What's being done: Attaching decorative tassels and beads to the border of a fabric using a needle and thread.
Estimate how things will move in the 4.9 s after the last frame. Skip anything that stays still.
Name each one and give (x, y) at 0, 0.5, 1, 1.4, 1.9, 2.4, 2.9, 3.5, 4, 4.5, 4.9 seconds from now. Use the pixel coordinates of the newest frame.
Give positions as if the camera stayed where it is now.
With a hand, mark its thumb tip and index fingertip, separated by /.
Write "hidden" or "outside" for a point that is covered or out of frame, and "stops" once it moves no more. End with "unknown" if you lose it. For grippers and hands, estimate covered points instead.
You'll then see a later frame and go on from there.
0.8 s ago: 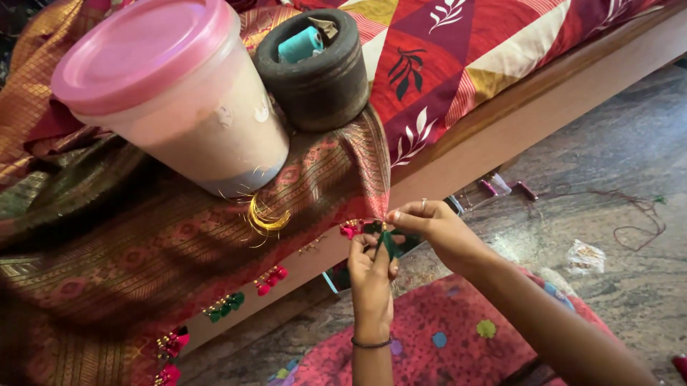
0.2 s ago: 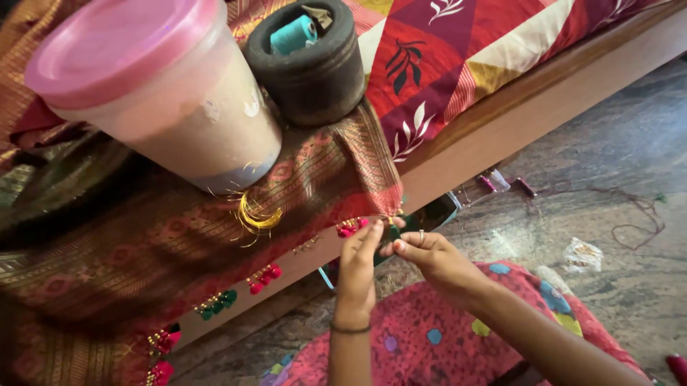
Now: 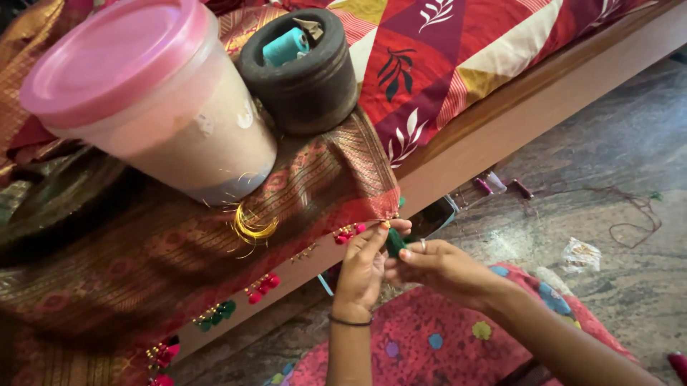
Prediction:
dark brown comb: (523, 373) (523, 373) (523, 373) (523, 373) (523, 373) (541, 349) (517, 319) (474, 264) (483, 268) outside hidden
left hand: (380, 226)/(401, 227) (378, 234)/(387, 229) (384, 248)/(397, 244) (371, 249)/(371, 240) (387, 224)/(400, 219) (382, 234)/(395, 229) (387, 238)/(400, 232) (394, 240)/(405, 236) (395, 241)/(409, 239) (404, 255)/(410, 248) (390, 248)/(394, 239)
right hand: (404, 252)/(392, 262) (413, 289)/(406, 292) (391, 225)/(383, 223) (390, 237)/(381, 240) (397, 242)/(393, 244) (515, 362)/(502, 348) (434, 251)/(414, 234) (436, 245)/(427, 238) (434, 259)/(427, 257) (417, 248)/(409, 242) (403, 253)/(393, 254)

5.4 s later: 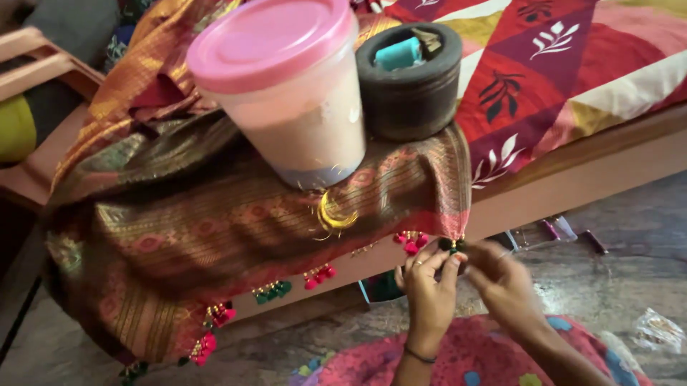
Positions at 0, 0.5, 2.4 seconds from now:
green thread tassel: (453, 251) (452, 247) (440, 246)
left hand: (458, 257)/(461, 257) (459, 256)/(449, 250) (438, 248)/(444, 253)
right hand: (467, 263)/(462, 249) (337, 205)/(338, 196) unknown

